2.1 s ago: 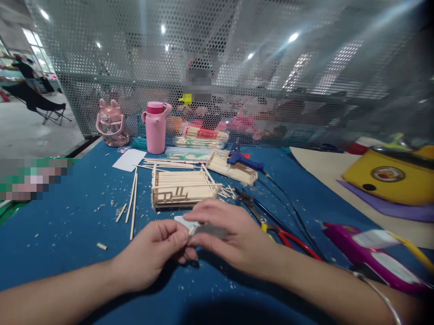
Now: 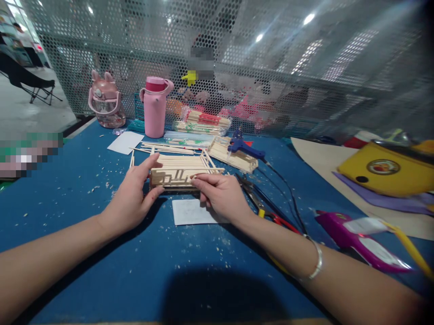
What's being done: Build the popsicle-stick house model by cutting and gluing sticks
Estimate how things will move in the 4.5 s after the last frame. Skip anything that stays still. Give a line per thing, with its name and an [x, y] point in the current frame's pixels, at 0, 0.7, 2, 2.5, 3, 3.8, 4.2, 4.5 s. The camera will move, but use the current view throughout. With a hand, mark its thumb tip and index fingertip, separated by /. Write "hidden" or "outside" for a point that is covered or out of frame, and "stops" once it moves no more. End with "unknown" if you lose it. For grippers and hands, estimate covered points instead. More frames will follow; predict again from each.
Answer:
left hand: [160, 186]/[160, 154] [161, 190]/[158, 154] [161, 192]/[159, 155] [161, 192]/[159, 155] [161, 191]/[159, 155] [157, 186]/[150, 152] [159, 132]/[154, 113] [162, 145]/[159, 137]
right hand: [192, 180]/[187, 181] [192, 179]/[187, 185] [199, 180]/[191, 174] [199, 181]/[188, 175] [199, 182]/[188, 176] [314, 252]/[309, 249] [358, 280]/[340, 262] [213, 191]/[204, 193]

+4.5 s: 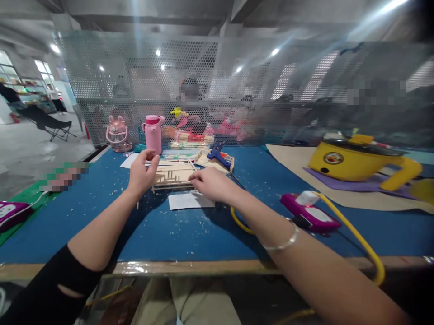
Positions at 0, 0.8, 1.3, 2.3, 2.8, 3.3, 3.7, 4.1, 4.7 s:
left hand: [158, 157]/[157, 153] [156, 160]/[159, 161] [161, 164]/[162, 164] stops
right hand: [193, 183]/[189, 186] [179, 178]/[177, 179] [180, 177]/[176, 177] [179, 178]/[177, 180] [179, 178]/[177, 179] [181, 179]/[178, 177] [185, 179]/[176, 175] stops

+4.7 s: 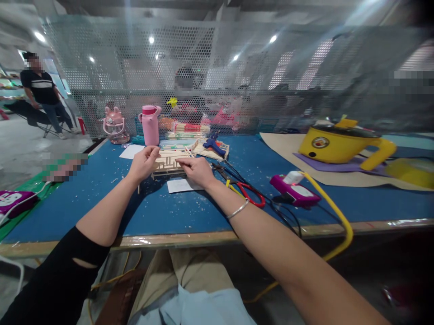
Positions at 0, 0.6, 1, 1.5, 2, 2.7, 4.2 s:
thin wooden stick: hidden hidden hidden hidden [197, 161] [199, 163] [189, 148]
left hand: [159, 148]/[161, 152] [155, 147]/[157, 149] [163, 166]/[160, 156] [161, 161]/[157, 159] [160, 157]/[156, 157] [164, 163]/[160, 157] [169, 161]/[178, 149]
right hand: [183, 165]/[174, 161] [194, 156]/[187, 152] [209, 148]/[203, 146] [236, 191]/[239, 188] [199, 164]/[201, 165] [204, 165]/[202, 167] [191, 157]/[187, 159]

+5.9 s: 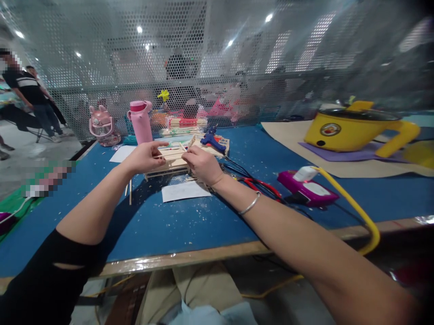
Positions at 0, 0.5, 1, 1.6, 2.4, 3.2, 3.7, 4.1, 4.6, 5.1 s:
left hand: [165, 163]/[168, 145] [165, 163]/[168, 145] [166, 163]/[168, 143] [168, 164]/[168, 144] [165, 161]/[166, 142] [165, 161]/[166, 142] [148, 134]/[150, 127] [119, 141]/[125, 142] [150, 159]/[146, 144] [167, 161]/[161, 139]

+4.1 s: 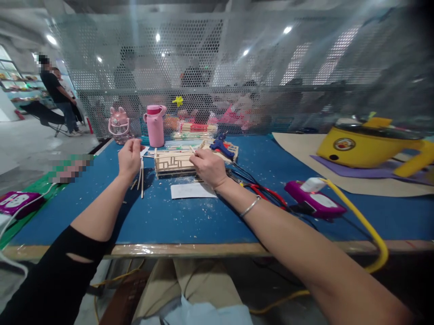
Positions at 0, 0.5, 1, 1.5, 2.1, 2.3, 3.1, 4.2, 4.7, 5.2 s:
left hand: [138, 139]/[142, 141] [164, 158]/[161, 144] [178, 161]/[175, 140] [178, 161]/[174, 142] [154, 147]/[154, 143] [168, 158]/[168, 151] [181, 178]/[179, 176] [161, 141]/[160, 135] [177, 162]/[177, 143] [176, 160]/[176, 142]

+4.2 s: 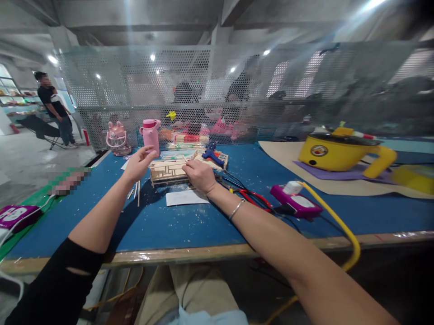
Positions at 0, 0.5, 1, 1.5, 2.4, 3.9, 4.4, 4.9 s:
thin wooden stick: [185, 160] [184, 160] [182, 162] [183, 160] [184, 159] [186, 168] [195, 169] [209, 189]
blue-handled cutting pliers: hidden hidden hidden hidden hidden [215, 178] [223, 148] [208, 164]
left hand: [155, 153]/[154, 146] [170, 171]/[170, 154] [170, 170]/[170, 153] [163, 172]/[168, 151] [160, 169]/[165, 154] [179, 173]/[181, 181] [192, 177]/[195, 181] [205, 195]/[207, 199]
right hand: [184, 170]/[184, 170] [185, 169]/[185, 170] [178, 170]/[180, 171] [180, 170]/[182, 172] [180, 169]/[182, 170] [215, 189]/[221, 194] [235, 153]/[236, 162] [208, 190]/[198, 163]

